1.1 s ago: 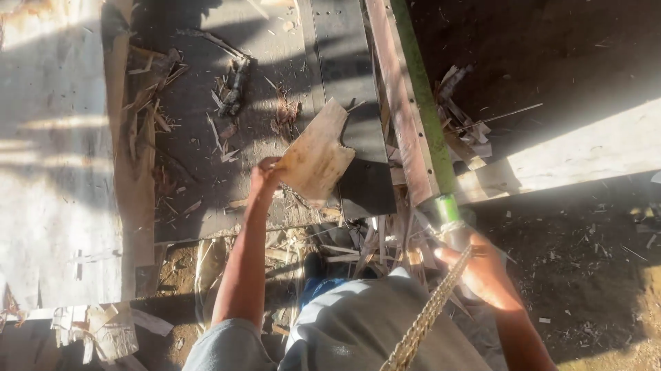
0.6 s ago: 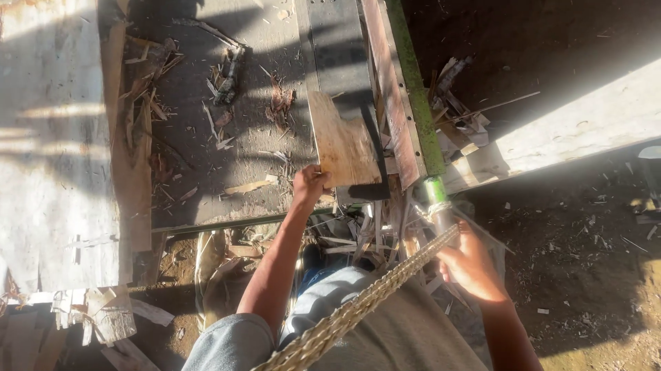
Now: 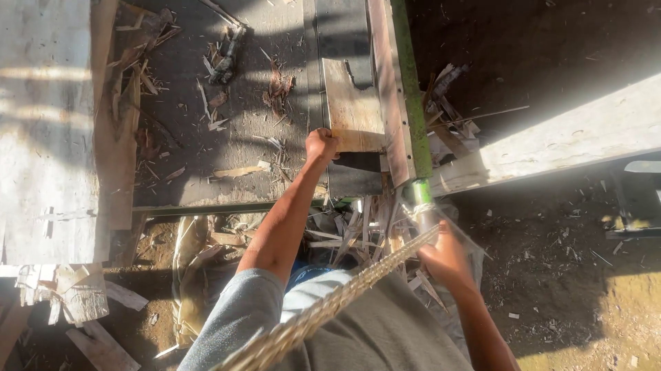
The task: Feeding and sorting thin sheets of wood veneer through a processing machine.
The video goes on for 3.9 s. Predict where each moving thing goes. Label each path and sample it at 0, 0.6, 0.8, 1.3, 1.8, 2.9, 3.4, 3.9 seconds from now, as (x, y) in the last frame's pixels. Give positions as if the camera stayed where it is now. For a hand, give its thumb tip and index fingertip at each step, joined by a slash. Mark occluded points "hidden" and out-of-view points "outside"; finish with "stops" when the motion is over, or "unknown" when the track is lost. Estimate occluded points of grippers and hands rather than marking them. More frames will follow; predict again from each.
small notched veneer piece: (353, 113) (343, 109) (311, 120) (301, 93) (304, 160) (231, 184) hidden hidden
green cutter blade lever with pipe handle: (400, 91) (387, 97) (381, 92) (371, 98) (369, 112) (358, 113) (297, 82) (297, 82)
left hand: (339, 137)/(336, 137) (330, 137)/(329, 135) (302, 154)/(299, 147) (288, 157)/(285, 145) (300, 204)/(282, 201) (228, 242)/(219, 221) (71, 255)/(15, 266) (87, 276)/(56, 288)
right hand: (422, 245)/(434, 227) (401, 241)/(409, 227) (411, 242)/(417, 233) (403, 237)/(409, 222) (405, 234)/(411, 217) (415, 227)/(428, 227) unknown

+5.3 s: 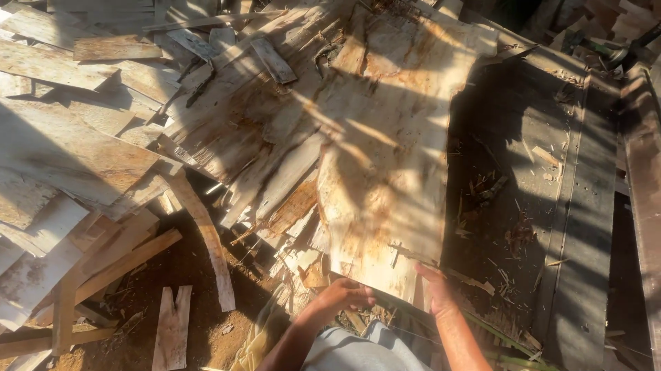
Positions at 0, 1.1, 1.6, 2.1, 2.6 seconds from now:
long pale veneer sheet: (393, 149) (478, 185) (508, 241) (509, 259) (541, 268)
left hand: (367, 291)/(369, 297) (408, 294)/(404, 291) (455, 351)/(451, 350) (425, 318)/(400, 304) (399, 331)/(383, 322)
right hand: (419, 267)/(414, 259) (477, 332)/(494, 334) outside outside outside

